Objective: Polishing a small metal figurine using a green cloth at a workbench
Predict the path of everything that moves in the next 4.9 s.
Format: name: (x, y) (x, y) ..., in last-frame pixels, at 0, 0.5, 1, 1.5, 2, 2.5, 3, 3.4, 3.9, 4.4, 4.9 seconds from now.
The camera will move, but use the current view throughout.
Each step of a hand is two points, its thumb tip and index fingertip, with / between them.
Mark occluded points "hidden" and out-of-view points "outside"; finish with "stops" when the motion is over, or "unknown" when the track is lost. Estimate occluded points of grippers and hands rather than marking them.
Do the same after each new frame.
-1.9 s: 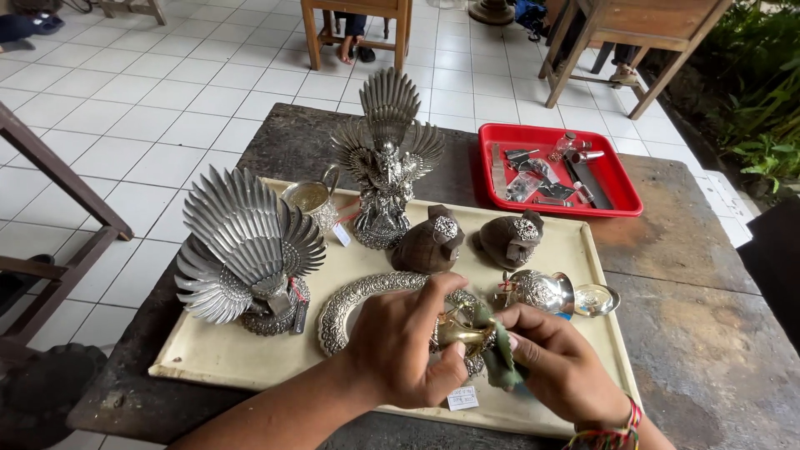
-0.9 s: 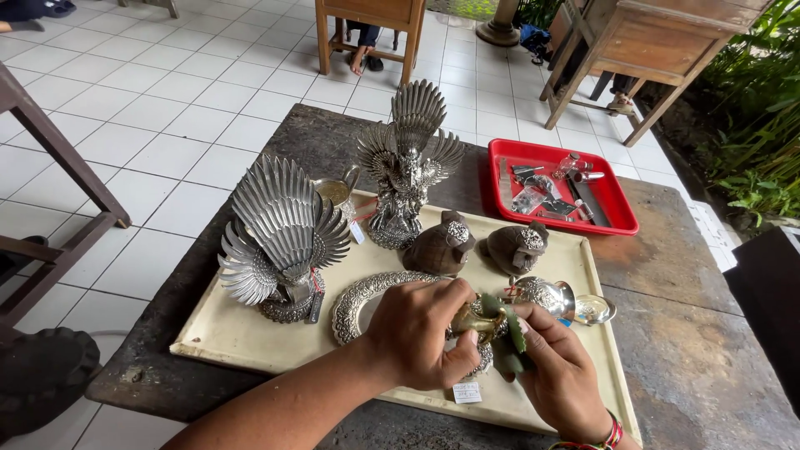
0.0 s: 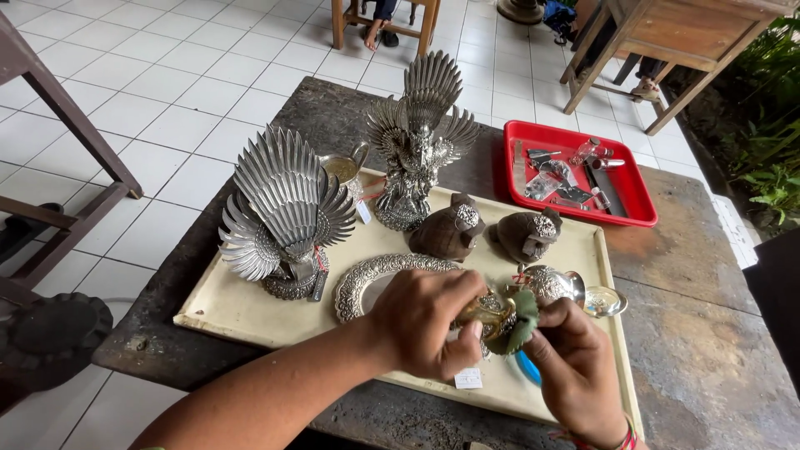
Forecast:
small ornate metal figurine: (481, 314) (479, 308) (483, 311) (485, 307) (489, 308) (486, 311) (484, 317) (484, 311) (487, 318) (495, 323) (492, 325)
green polishing cloth: (516, 321) (508, 317) (514, 320) (508, 331) (514, 327) (511, 324) (501, 334) (508, 321) (512, 344) (516, 318) (515, 329)
left hand: (475, 323)/(477, 311) (471, 319)/(469, 306) (483, 319)/(474, 309) (477, 325)/(476, 303) (482, 321)/(477, 309) (479, 324)/(475, 302) (483, 329)/(472, 309) (481, 329)/(474, 307) (488, 333)/(475, 308) (492, 334)/(487, 313) (485, 335)/(485, 314)
right hand: (523, 333)/(535, 338) (514, 330)/(517, 321) (513, 332)/(519, 324) (520, 332)/(517, 324) (524, 324)/(518, 322) (520, 320)/(496, 313) (511, 332)/(486, 307) (518, 330)/(510, 311) (521, 320)/(511, 349) (529, 317)/(524, 351) (529, 328)/(511, 337)

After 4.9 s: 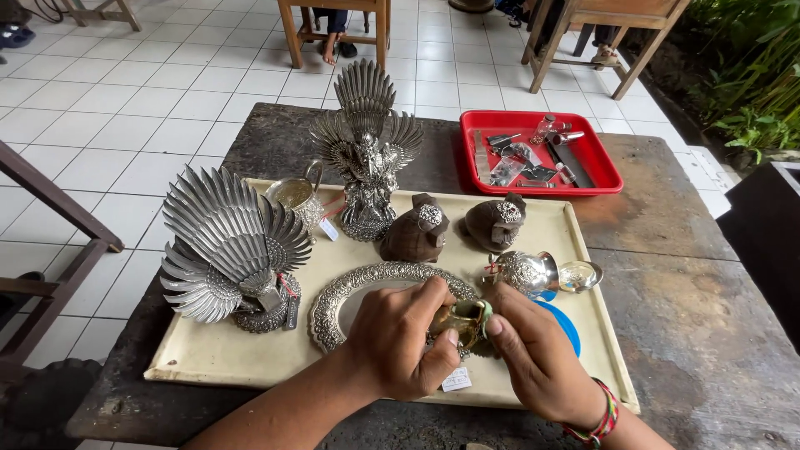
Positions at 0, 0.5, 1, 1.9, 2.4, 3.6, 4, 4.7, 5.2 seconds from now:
small ornate metal figurine: (456, 324) (458, 320) (459, 317) (454, 336) (446, 328) (438, 318) (429, 324) (429, 328) (434, 338)
green polishing cloth: (482, 323) (486, 317) (502, 322) (497, 320) (491, 319) (477, 311) (467, 320) (468, 322) (475, 329)
left hand: (450, 336)/(448, 313) (450, 335)/(448, 312) (467, 330)/(467, 308) (481, 353)/(464, 335) (475, 340)/(466, 323) (453, 330)/(445, 314) (449, 340)/(427, 321) (452, 345)/(422, 328) (464, 351)/(436, 331)
right hand: (493, 320)/(482, 331) (489, 317)/(508, 344) (509, 311)/(514, 344) (510, 325)/(489, 330) (502, 328)/(481, 323) (497, 315)/(491, 297) (486, 319)/(480, 309) (484, 316)/(495, 322) (485, 318)/(505, 339)

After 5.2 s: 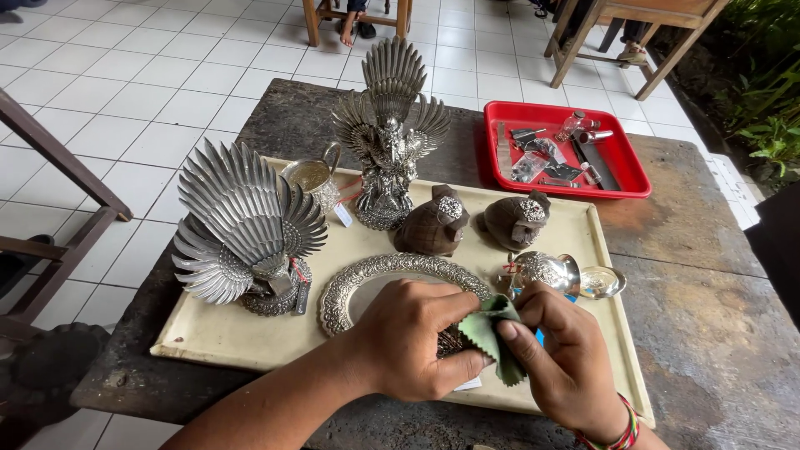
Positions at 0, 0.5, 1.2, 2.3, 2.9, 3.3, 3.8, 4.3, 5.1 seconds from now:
small ornate metal figurine: (451, 339) (446, 339) (453, 347) (452, 341) (451, 331) (453, 325) (456, 319) (446, 288) (497, 316)
green polishing cloth: (494, 333) (496, 363) (497, 334) (489, 335) (489, 325) (491, 327) (490, 326) (480, 300) (473, 312)
left hand: (482, 355)/(454, 332) (467, 370)/(471, 340) (489, 358)/(459, 337) (490, 352)/(469, 324) (489, 341)/(479, 306) (491, 344)/(479, 299) (495, 336)/(498, 262) (453, 308)/(453, 248) (493, 340)/(473, 296)
right hand: (506, 322)/(525, 345) (512, 346)/(525, 360) (510, 327)/(525, 350) (488, 329)/(521, 338) (500, 321)/(492, 308) (501, 327)/(487, 308) (497, 327)/(484, 315) (491, 324)/(504, 277) (521, 314)/(509, 304)

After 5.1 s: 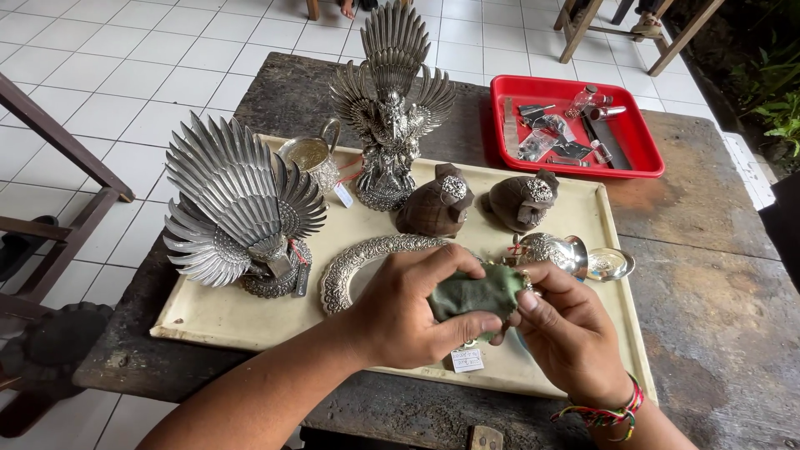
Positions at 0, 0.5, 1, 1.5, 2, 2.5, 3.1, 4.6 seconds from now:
small ornate metal figurine: (500, 300) (504, 295) (514, 296) (505, 293) (506, 310) (506, 295) (528, 283) (541, 297)
green polishing cloth: (475, 296) (472, 296) (478, 295) (474, 281) (468, 300) (477, 285) (489, 279) (501, 298)
left hand: (496, 325)/(476, 280) (489, 319)/(461, 281) (488, 317)/(479, 287) (480, 284)/(464, 296) (478, 331)/(474, 301) (475, 302)/(506, 264) (483, 302)/(488, 225) (525, 327)/(517, 273)
right hand: (526, 298)/(513, 287) (528, 298)/(499, 273) (503, 315)/(503, 292) (500, 313)/(501, 272) (492, 324)/(501, 312) (488, 319)/(510, 275) (500, 316)/(495, 270) (551, 311)/(511, 257)

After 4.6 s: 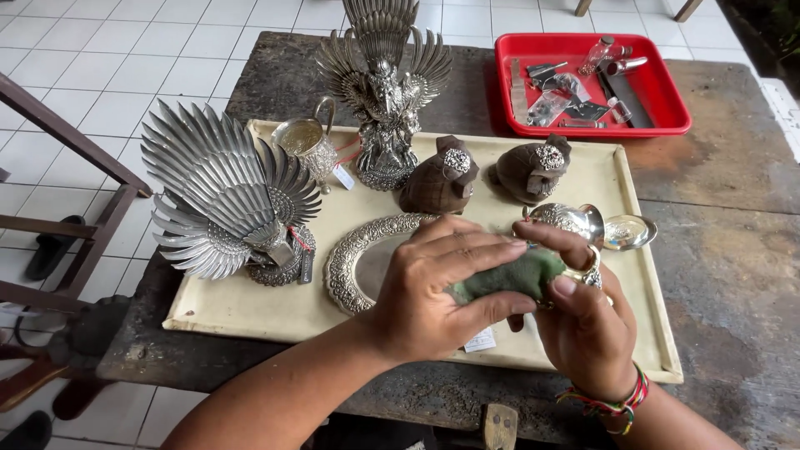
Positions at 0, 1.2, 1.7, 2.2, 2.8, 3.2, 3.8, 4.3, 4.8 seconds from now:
small ornate metal figurine: (550, 273) (565, 277) (570, 274) (566, 226) (549, 240) (564, 253) (557, 268) (573, 257) (575, 246)
green polishing cloth: (506, 276) (513, 278) (522, 277) (507, 235) (504, 249) (512, 257) (512, 273) (509, 265) (519, 260)
left hand: (532, 305)/(522, 249) (520, 314)/(519, 246) (531, 313)/(533, 244) (517, 270)/(512, 199) (530, 284)/(527, 221) (531, 302)/(534, 231) (543, 308)/(543, 243) (524, 305)/(525, 231) (516, 296)/(518, 212)
right hand: (561, 287)/(517, 232) (575, 301)/(561, 209) (568, 294)/(553, 202) (583, 236)/(556, 170) (555, 254)/(536, 187) (564, 267)/(550, 196) (556, 266)/(550, 202) (591, 270)/(594, 179) (597, 258)/(594, 178)

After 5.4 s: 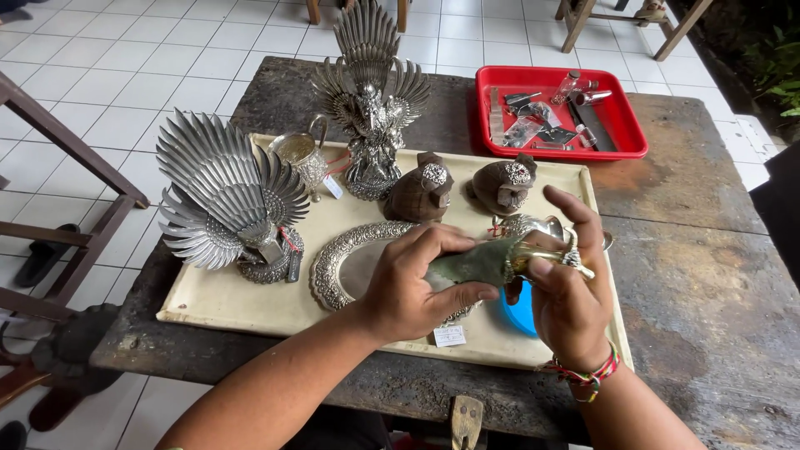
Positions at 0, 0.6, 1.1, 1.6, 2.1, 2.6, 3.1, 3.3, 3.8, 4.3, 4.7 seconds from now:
small ornate metal figurine: (530, 255) (527, 250) (536, 251) (537, 254) (543, 251) (528, 256) (549, 255) (554, 247) (492, 290) (516, 262) (507, 266)
green polishing cloth: (472, 265) (501, 262) (492, 259) (487, 258) (492, 260) (486, 264) (490, 261) (494, 247) (463, 227) (459, 226) (445, 237)
left hand: (495, 292)/(470, 247) (482, 274)/(492, 240) (486, 280)/(486, 238) (490, 283)/(483, 236) (500, 292)/(490, 235) (504, 302)/(492, 238) (500, 319)/(479, 226) (444, 285)/(477, 231) (443, 246)/(422, 295) (427, 243)/(473, 229) (456, 251)/(433, 275)
right hand: (539, 265)/(551, 192) (538, 259)/(561, 189) (539, 269)/(541, 203) (545, 262)/(532, 225) (563, 260)/(544, 216) (529, 270)/(518, 220) (583, 268)/(564, 226) (586, 259)/(565, 217) (483, 305)/(481, 257) (524, 286)/(522, 238) (464, 285)/(500, 234)

